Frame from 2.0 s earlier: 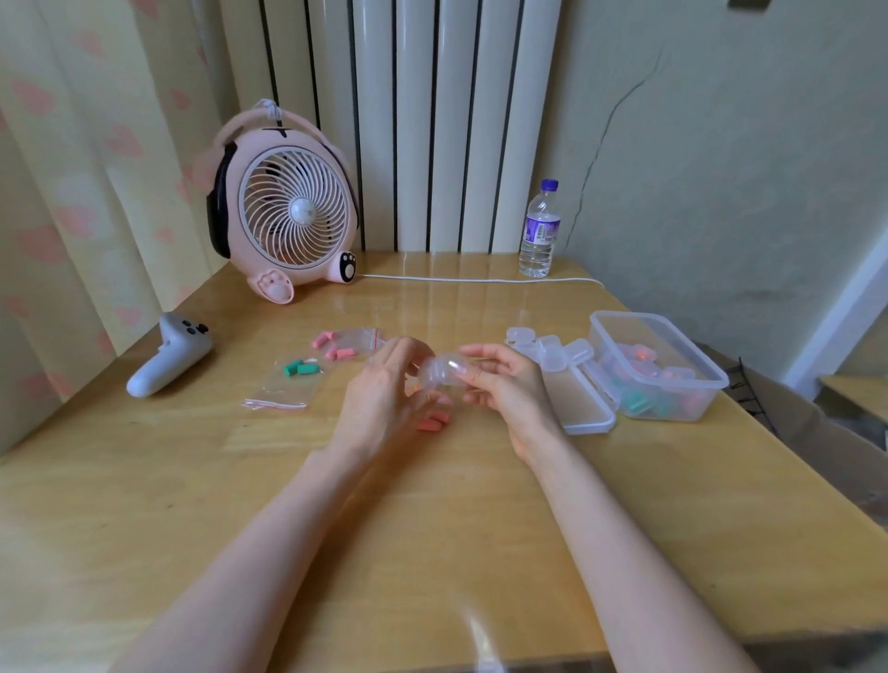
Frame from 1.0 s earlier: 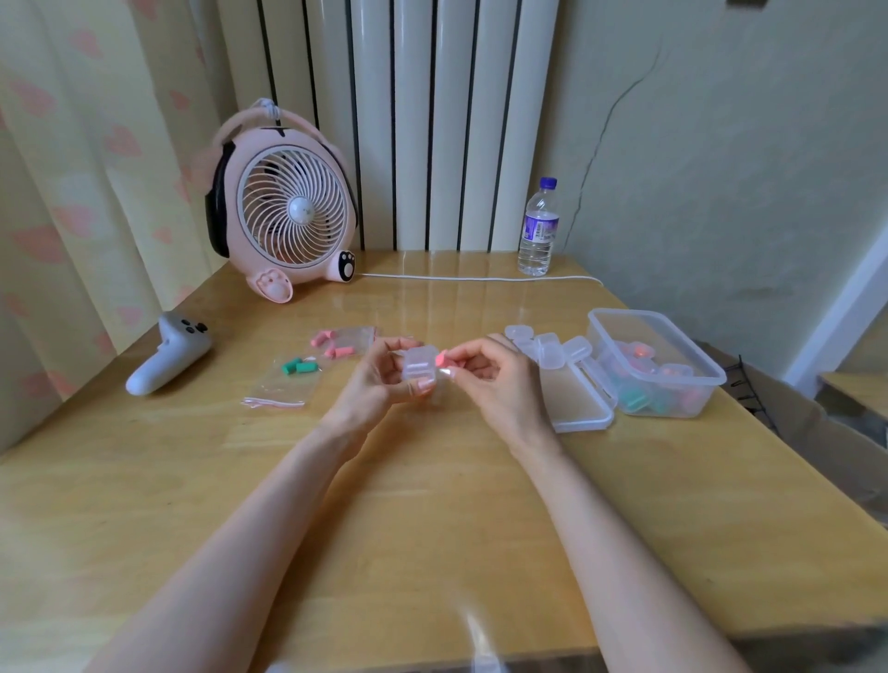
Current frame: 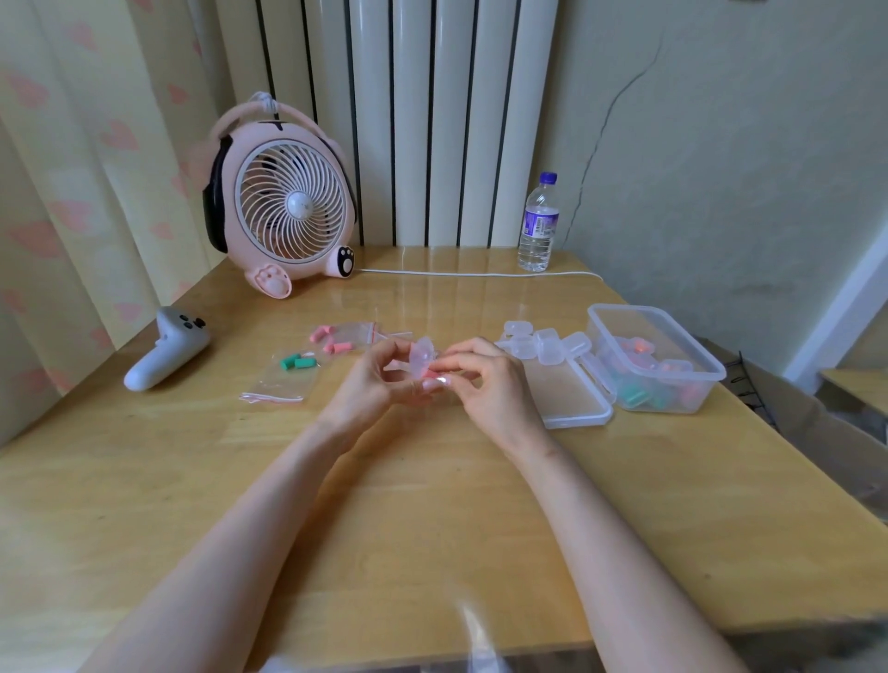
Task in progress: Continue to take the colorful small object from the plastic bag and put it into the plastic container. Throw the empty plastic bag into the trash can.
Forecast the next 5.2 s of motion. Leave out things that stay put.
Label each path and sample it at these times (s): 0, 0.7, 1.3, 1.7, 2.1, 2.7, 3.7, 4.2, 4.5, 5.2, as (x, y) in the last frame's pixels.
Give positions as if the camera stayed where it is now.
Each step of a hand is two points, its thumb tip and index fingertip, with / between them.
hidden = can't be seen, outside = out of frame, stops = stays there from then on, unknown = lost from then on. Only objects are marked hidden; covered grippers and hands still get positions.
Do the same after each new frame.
small clear plastic case: (422, 361) (437, 364) (450, 365) (472, 362) (568, 327) hidden hidden hidden hidden hidden
pair of pink earplugs: (430, 375) (437, 370) (450, 369) (472, 367) (565, 333) hidden hidden hidden hidden hidden
empty clear zip bag: hidden hidden hidden (414, 357) (414, 357) (425, 373) (434, 385) (567, 411) (761, 529) outside
clear zip bag for orange earplugs: (419, 375) (419, 375) (419, 375) (419, 375) (419, 375) (446, 376) (461, 401) stops
orange earplug: (417, 383) (417, 383) (417, 383) (417, 383) (417, 383) (446, 378) (450, 414) stops
orange earplug: hidden hidden hidden hidden (420, 373) (454, 376) (460, 409) stops
left hand: (433, 388)/(428, 360) (441, 383)/(432, 351) (447, 386)/(444, 343) (422, 379)/(410, 366) (391, 379)/(395, 379) (430, 377)/(428, 379) (424, 355)/(423, 364) (506, 325)/(522, 362) (702, 459)/(686, 471) outside
right hand: (441, 377)/(427, 368) (453, 363)/(454, 355) (453, 363)/(457, 343) (473, 360)/(475, 347) (569, 330)/(568, 317) (578, 332)/(567, 317) (450, 381)/(428, 350) (600, 403)/(598, 394) (806, 532)/(808, 532) outside

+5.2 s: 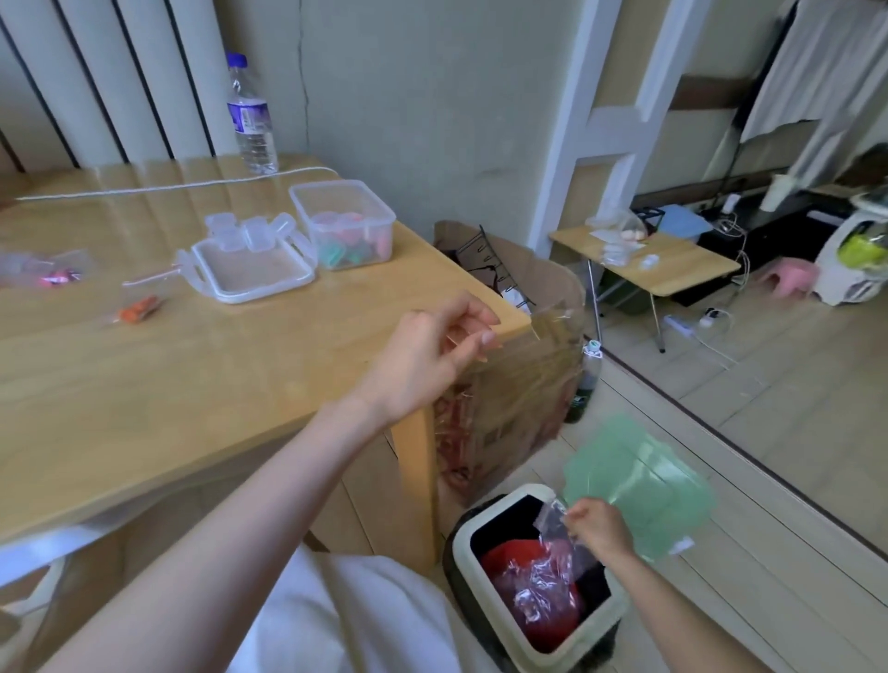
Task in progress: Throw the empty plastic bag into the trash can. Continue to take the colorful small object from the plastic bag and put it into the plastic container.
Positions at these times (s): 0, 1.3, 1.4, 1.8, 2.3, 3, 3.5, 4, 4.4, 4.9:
clear zip bag for orange earplugs: (142, 301) (142, 301) (142, 301) (89, 269) (124, 299) (73, 306) (87, 307) (103, 292) (82, 292) (88, 292)
orange earplug: (130, 315) hidden hidden (90, 265) (102, 300) (60, 327) (76, 330) (99, 322) (79, 319) (78, 325)
orange earplug: (146, 307) hidden hidden (105, 262) (124, 315) (89, 325) (100, 327) (131, 322) (111, 321) (108, 326)
left hand: (490, 332)/(492, 325) (154, 289)/(125, 275) (168, 301)/(120, 282) (109, 275)/(91, 282) (75, 239)/(101, 255) (93, 270)/(25, 275) (99, 265)/(87, 256) (95, 257)/(86, 275) (73, 241)/(61, 258) (61, 236)/(27, 265)
right hand: (566, 517)/(565, 528) (226, 208)/(203, 200) (191, 215)/(167, 208) (180, 261)/(117, 234) (150, 255)/(130, 216) (97, 277)/(81, 250) (113, 280)/(111, 268) (112, 256)/(119, 247) (86, 252)/(114, 255) (96, 257)/(133, 253)

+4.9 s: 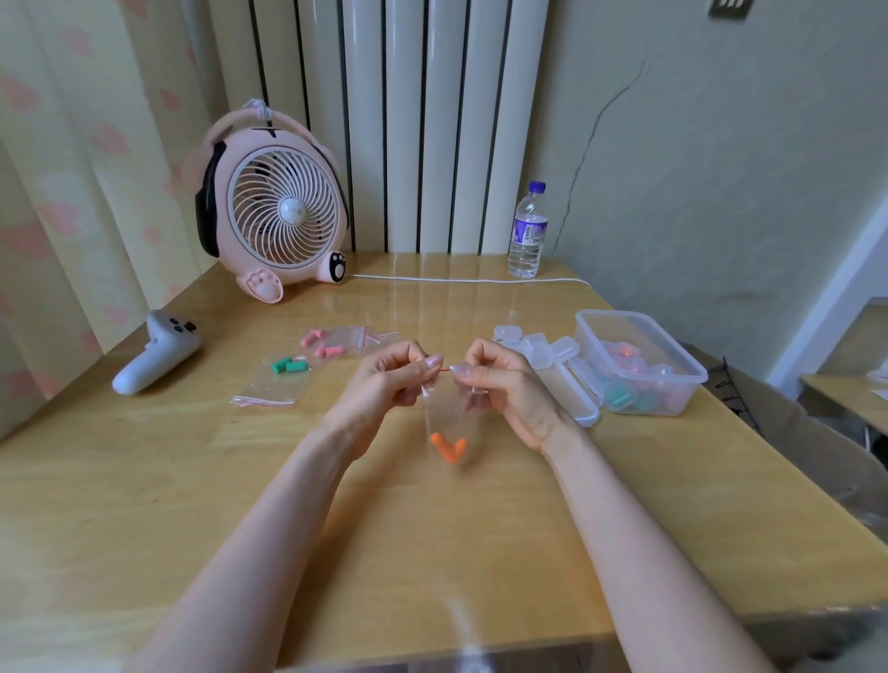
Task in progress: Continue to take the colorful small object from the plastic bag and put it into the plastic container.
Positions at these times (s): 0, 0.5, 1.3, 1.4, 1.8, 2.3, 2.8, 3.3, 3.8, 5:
clear zip bag for orange earplugs: (451, 413) (452, 404) (430, 385) (430, 382) (439, 386) (447, 394) (435, 395) (428, 399) (428, 386) (343, 389)
orange earplug: (441, 445) (445, 429) hidden hidden hidden hidden hidden hidden hidden (371, 375)
orange earplug: (458, 450) (460, 433) (433, 378) (434, 376) (438, 380) (443, 384) (439, 378) (436, 417) (440, 404) (439, 429)
left hand: (445, 360)/(419, 382) (431, 351)/(433, 372) (389, 400)/(397, 417) (392, 400)/(399, 417) (375, 373)/(370, 386) (438, 393)/(432, 370) (445, 386)/(442, 389) (438, 383)/(428, 390) (434, 368)/(435, 361) (341, 370)/(306, 365)
right hand: (452, 375)/(479, 377) (456, 366)/(456, 357) (464, 366)/(468, 354) (466, 362)/(470, 348) (466, 362)/(466, 347) (467, 361)/(464, 335) (461, 363)/(460, 339) (471, 358)/(464, 337) (442, 389)/(447, 387) (463, 372)/(456, 370)

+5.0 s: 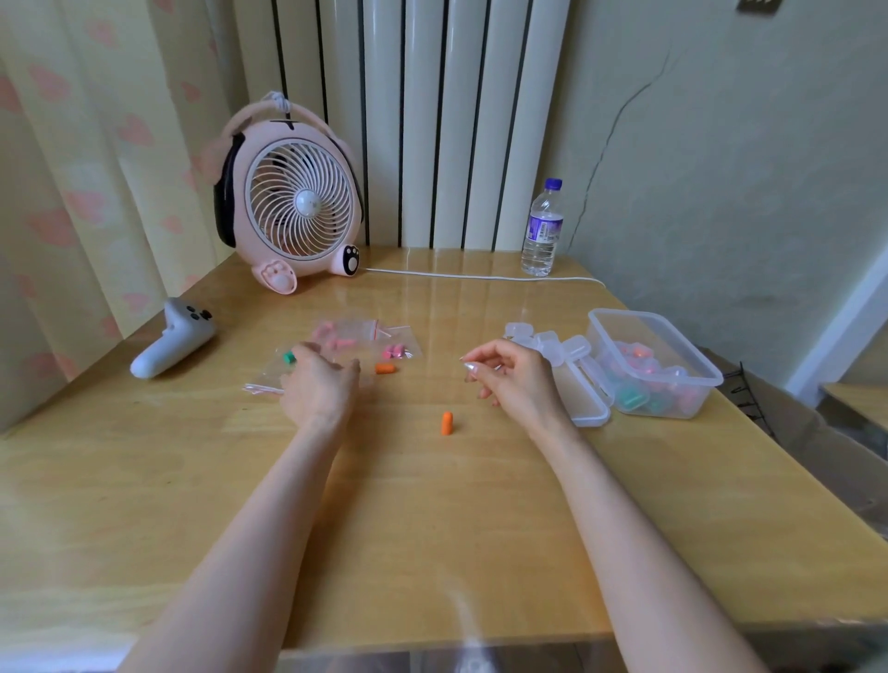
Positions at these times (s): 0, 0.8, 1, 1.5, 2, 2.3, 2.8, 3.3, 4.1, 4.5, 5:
clear zip bag for orange earplugs: (352, 380) (334, 373) stops
orange earplug: (386, 368) (386, 368) (386, 368) (386, 368) (386, 368) (386, 368) (386, 368) (386, 368) (425, 345) (440, 385) (436, 390)
orange earplug: (447, 422) (447, 422) (447, 422) (447, 422) (447, 422) (447, 422) (447, 422) (447, 422) (447, 422) (447, 422) (467, 377)
small clear plastic case: (519, 330) (508, 318) (506, 315) (500, 308) (425, 356) (437, 361) (443, 358) (367, 340) (407, 362) (431, 378) (429, 380)
left hand: (352, 362)/(317, 355) (438, 379)/(445, 371) (438, 376)/(446, 370) (439, 376)/(443, 359) (438, 367)/(419, 348) (452, 378)/(435, 356) (451, 381)/(427, 357) (385, 343)/(342, 329) (411, 359)/(397, 347) (431, 378)/(420, 359) (433, 383)/(421, 359)
right hand: (473, 368)/(466, 365) (536, 353)/(512, 330) (516, 340)/(511, 311) (497, 308)/(502, 305) (426, 364)/(441, 362) (441, 360)/(448, 364) (455, 351)/(440, 352) (433, 345)/(421, 345) (430, 350)/(432, 345) (458, 379)/(449, 370) (462, 393)/(460, 376)

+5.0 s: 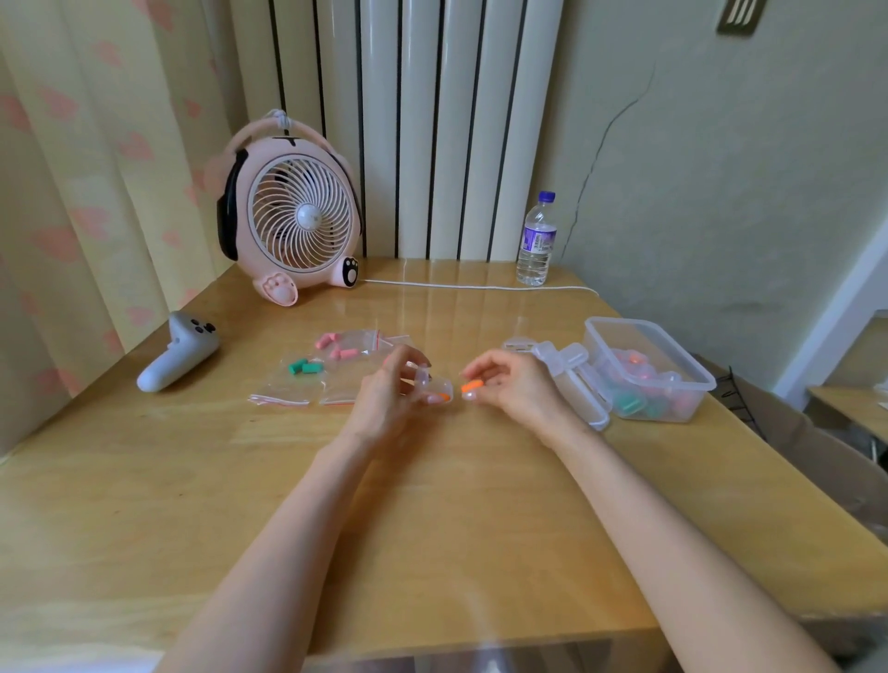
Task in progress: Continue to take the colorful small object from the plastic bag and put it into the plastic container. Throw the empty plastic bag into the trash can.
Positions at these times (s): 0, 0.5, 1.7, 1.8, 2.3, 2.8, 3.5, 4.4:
clear zip bag for orange earplugs: (341, 384) (341, 384) (341, 384) (341, 384) (394, 368) (671, 461) outside outside
left hand: (438, 392)/(426, 368) (455, 405)/(440, 371) (459, 395)/(461, 394) (423, 370)/(423, 367) (381, 349)/(384, 339) (565, 403)/(575, 395) (887, 590)/outside (840, 508)/(847, 509)
right hand: (466, 401)/(465, 384) (452, 383)/(452, 372) (502, 357)/(498, 332) (451, 376)/(443, 350) (401, 372)/(395, 370) (684, 462)/(685, 460) outside outside

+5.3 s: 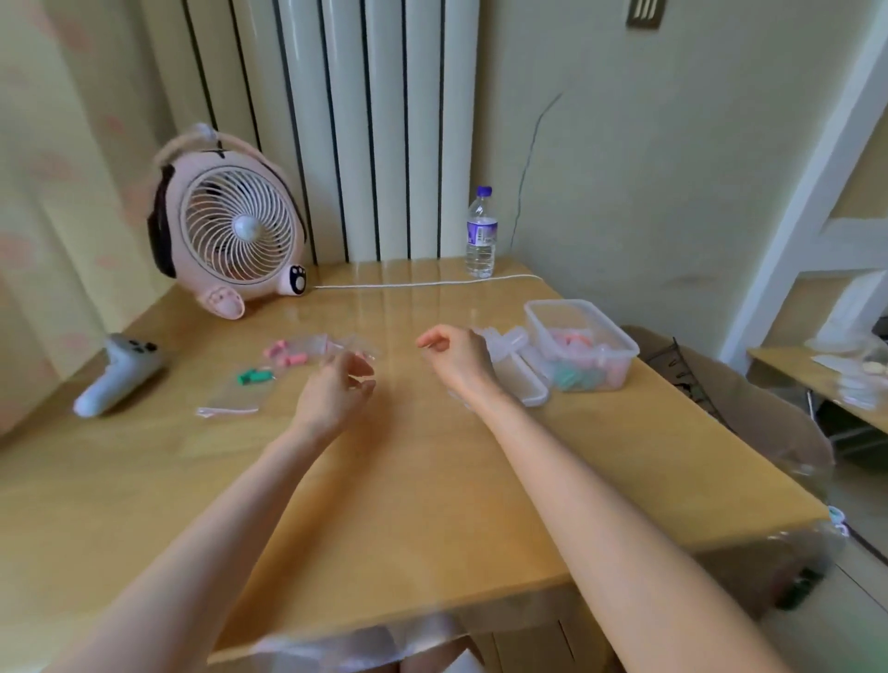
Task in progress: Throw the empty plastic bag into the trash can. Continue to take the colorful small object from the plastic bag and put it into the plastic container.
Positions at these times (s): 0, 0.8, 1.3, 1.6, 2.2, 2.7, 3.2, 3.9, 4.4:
clear zip bag with pink earplugs: (350, 354) (371, 341) (376, 384) (380, 384) (371, 406) (377, 409) (368, 394) (376, 373) (376, 378)
left hand: (368, 381)/(366, 371) (348, 341)/(335, 343) (382, 355)/(384, 349) (374, 351)/(377, 354) (381, 355)/(369, 351) (374, 363)/(367, 362) (334, 351)/(320, 367) (352, 380)/(340, 402) (349, 364)/(345, 392)
right hand: (428, 354)/(413, 350) (379, 362)/(396, 341) (384, 372)/(389, 356) (388, 359)/(393, 342) (376, 373)/(381, 366) (380, 393)/(381, 381) (387, 390)/(394, 371) (409, 342)/(411, 341) (405, 335)/(406, 338)

